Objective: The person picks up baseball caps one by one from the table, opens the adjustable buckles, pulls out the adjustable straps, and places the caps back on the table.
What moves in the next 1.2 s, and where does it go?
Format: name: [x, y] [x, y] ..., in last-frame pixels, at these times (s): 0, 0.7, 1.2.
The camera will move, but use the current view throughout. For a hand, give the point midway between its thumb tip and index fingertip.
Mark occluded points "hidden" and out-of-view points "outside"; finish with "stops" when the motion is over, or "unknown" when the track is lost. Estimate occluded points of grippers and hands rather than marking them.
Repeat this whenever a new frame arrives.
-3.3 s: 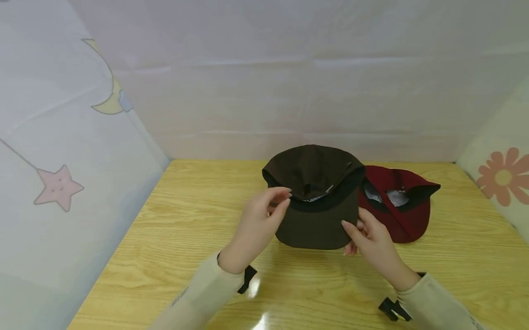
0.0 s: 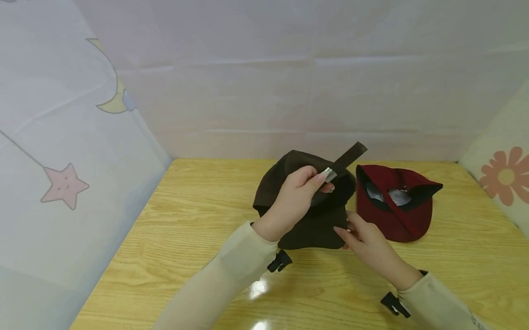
dark brown baseball cap: [308, 199] [319, 201] hidden
left hand: [332, 181] [341, 175] unknown
right hand: [343, 223] [370, 168] unknown

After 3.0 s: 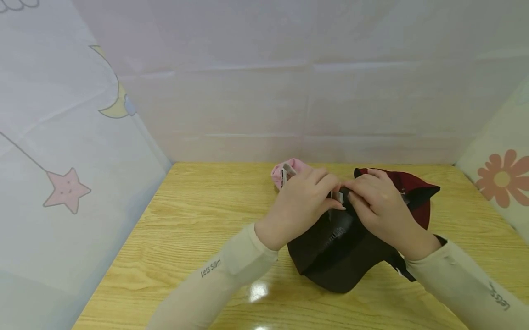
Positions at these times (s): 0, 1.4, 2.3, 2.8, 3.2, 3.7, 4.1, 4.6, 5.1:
dark brown baseball cap: [341, 234] [335, 231] [337, 247] [338, 250] [337, 251] [335, 261] [335, 261] [336, 262] [337, 265]
left hand: [345, 201] [338, 207] [333, 213] [332, 214] [330, 211] [328, 215] [330, 214] [327, 216] [332, 208]
right hand: [351, 189] [358, 184] [354, 197] [355, 198] [352, 201] [353, 211] [351, 211] [352, 212] [349, 215]

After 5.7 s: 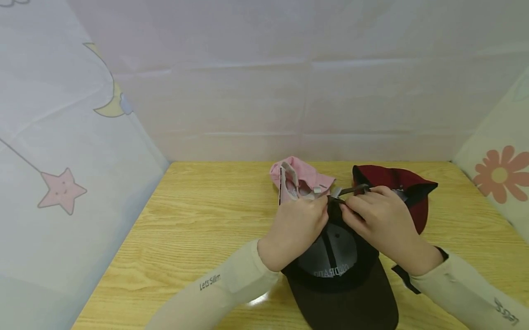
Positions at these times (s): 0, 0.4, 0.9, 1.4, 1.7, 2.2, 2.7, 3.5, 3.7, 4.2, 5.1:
dark brown baseball cap: [337, 266] [334, 256] [331, 237] [330, 234] [332, 233] [332, 233] [338, 227] [337, 225] [336, 224] [336, 222] [330, 224]
left hand: [329, 210] [327, 202] [326, 189] [325, 189] [324, 191] [327, 185] [322, 190] [305, 219] [299, 224] [308, 246] [313, 251]
right hand: [354, 212] [353, 201] [348, 181] [347, 177] [350, 176] [350, 177] [362, 173] [363, 173] [363, 173] [368, 174] [369, 186]

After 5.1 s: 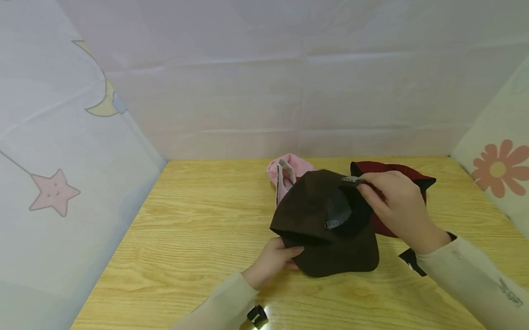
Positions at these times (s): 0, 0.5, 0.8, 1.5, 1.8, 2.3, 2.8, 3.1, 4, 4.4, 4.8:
dark brown baseball cap: [327, 223] [317, 218] [310, 213] [287, 200] [283, 200] [271, 197] [259, 202] [249, 202] [238, 208] [232, 213] [231, 213]
left hand: [310, 249] [302, 245] [296, 241] [277, 230] [272, 229] [262, 226] [249, 226] [239, 226] [224, 226] [218, 226] [217, 225]
right hand: [366, 184] [361, 205] [371, 206] [379, 216] [381, 218] [381, 220] [381, 222] [381, 223] [380, 226] stops

